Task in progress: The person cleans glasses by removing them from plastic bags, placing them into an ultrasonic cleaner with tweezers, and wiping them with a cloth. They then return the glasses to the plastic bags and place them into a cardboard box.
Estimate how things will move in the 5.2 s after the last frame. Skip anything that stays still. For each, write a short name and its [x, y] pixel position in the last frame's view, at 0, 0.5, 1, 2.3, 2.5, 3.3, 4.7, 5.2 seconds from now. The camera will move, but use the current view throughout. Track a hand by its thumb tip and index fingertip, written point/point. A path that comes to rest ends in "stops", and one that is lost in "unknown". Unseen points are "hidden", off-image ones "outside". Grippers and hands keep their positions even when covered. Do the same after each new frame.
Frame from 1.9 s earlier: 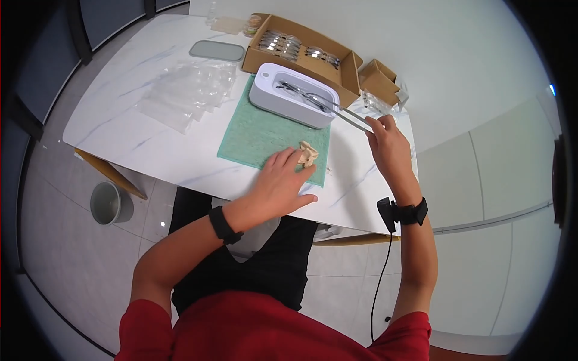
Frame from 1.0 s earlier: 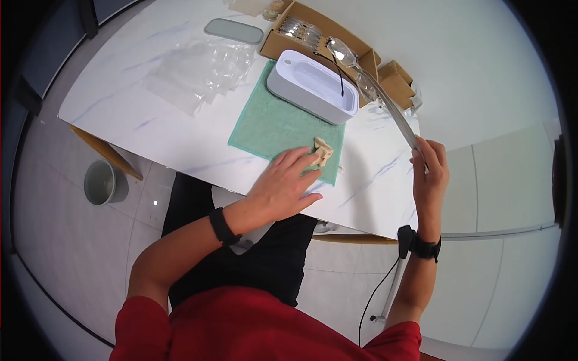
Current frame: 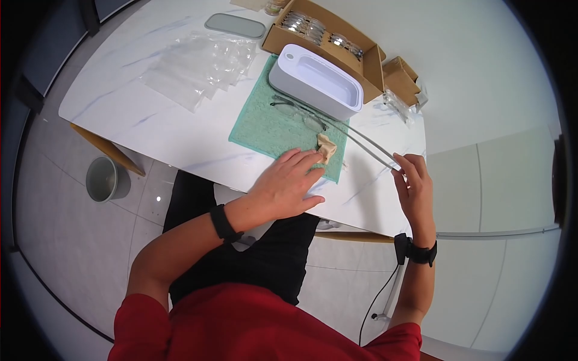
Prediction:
long metal tweezers: [363, 142] [406, 89] [375, 57] [377, 103] [425, 102] [375, 136] stops
thin dark-framed glasses: [345, 46] [345, 46] [348, 43] [324, 83] stops
left hand: [319, 199]/[321, 173] [318, 200]/[320, 175] [319, 198]/[318, 174] [318, 196]/[314, 176] [317, 196]/[314, 177] [294, 123]/[311, 100] [276, 107]/[282, 93] [285, 118]/[283, 110]
right hand: [396, 172]/[397, 156] [418, 119]/[421, 109] [393, 72]/[394, 72] [404, 125]/[403, 112] [430, 129]/[432, 116] [380, 137]/[384, 137] [373, 149]/[378, 138] [326, 154]/[330, 145]

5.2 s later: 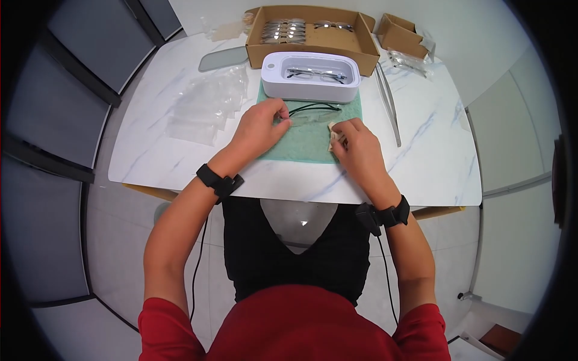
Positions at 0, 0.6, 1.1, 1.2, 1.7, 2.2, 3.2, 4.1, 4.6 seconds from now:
thin dark-framed glasses: [312, 114] [319, 119] [310, 130] [313, 128] [310, 118] [303, 136] [300, 145] [251, 144] [245, 146]
small beige wiping cloth: [335, 135] [298, 132] [320, 121] [341, 107] [311, 146] [335, 129] stops
clear plastic bag: hidden hidden hidden hidden hidden hidden hidden [197, 134] [201, 146]
left hand: [286, 122]/[282, 115] [290, 139]/[295, 140] [290, 155]/[297, 156] [289, 157]/[296, 158] [292, 152]/[301, 155] [273, 160]/[276, 161] [227, 146]/[215, 146] [208, 147]/[203, 150] [219, 156]/[215, 159]
right hand: [337, 140]/[337, 130] [306, 145]/[302, 133] [332, 128]/[328, 118] [344, 120]/[342, 109] [313, 147]/[312, 137] [339, 125]/[341, 110] [325, 145]/[324, 143] [271, 162]/[274, 157] [250, 165]/[254, 161]

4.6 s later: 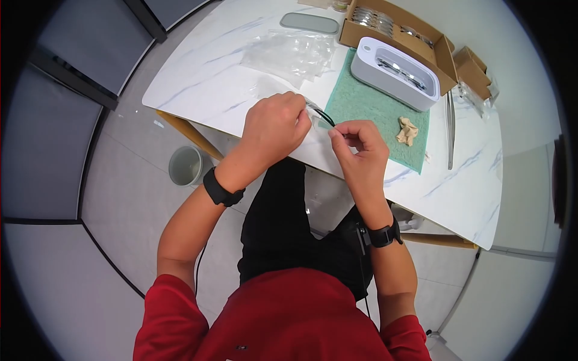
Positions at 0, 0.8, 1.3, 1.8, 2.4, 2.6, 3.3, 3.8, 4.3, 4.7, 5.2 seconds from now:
thin dark-framed glasses: [318, 113] [311, 113] [317, 109] [319, 118] [334, 120] [347, 128] [383, 137] [398, 142] [399, 148] [400, 149] [401, 152]
clear plastic bag: [284, 94] [309, 112] [320, 111] [323, 119] [337, 122] [351, 130] [387, 140] [401, 145] [403, 151] [403, 153] [405, 155]
left hand: [302, 111]/[295, 113] [334, 149]/[327, 146] [311, 113]/[324, 115] [317, 113]/[330, 114] [344, 123]/[347, 119] [359, 135]/[360, 126] [373, 151]/[372, 146] [374, 155]/[373, 150] stops
right hand: [334, 133]/[340, 131] [339, 136]/[342, 128] [349, 134]/[350, 129] [360, 150]/[356, 132] [366, 149]/[368, 132] [380, 155]/[379, 142] [414, 159]/[413, 148] [426, 164]/[424, 154] [428, 166]/[425, 158] stops

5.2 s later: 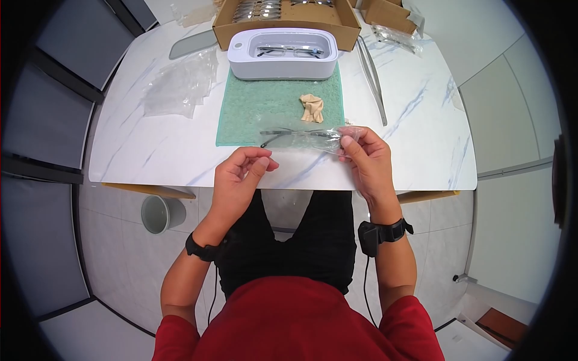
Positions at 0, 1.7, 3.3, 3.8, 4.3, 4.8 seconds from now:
thin dark-framed glasses: [302, 137] [308, 144] stops

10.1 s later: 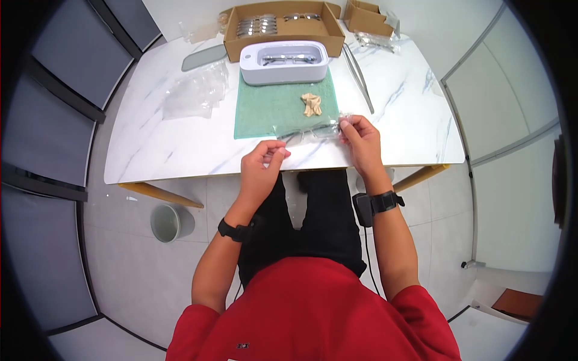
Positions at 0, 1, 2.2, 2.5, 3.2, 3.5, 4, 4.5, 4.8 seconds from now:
thin dark-framed glasses: [310, 133] [308, 132] [305, 136] [299, 143] [293, 138] stops
clear plastic bag: [314, 131] [312, 131] [309, 136] [297, 140] stops
left hand: [282, 151]/[283, 146] [283, 150]/[283, 146] [261, 152]/[262, 142] [258, 146]/[245, 129] [260, 138]/[257, 139] [260, 142]/[256, 137] stops
right hand: [343, 123]/[340, 120] [341, 124]/[339, 123] [340, 128]/[340, 128] [334, 127]/[334, 124] [330, 125]/[330, 123] [334, 124]/[333, 119] [329, 128]/[332, 124] [335, 135]/[327, 130] [340, 136]/[331, 134]

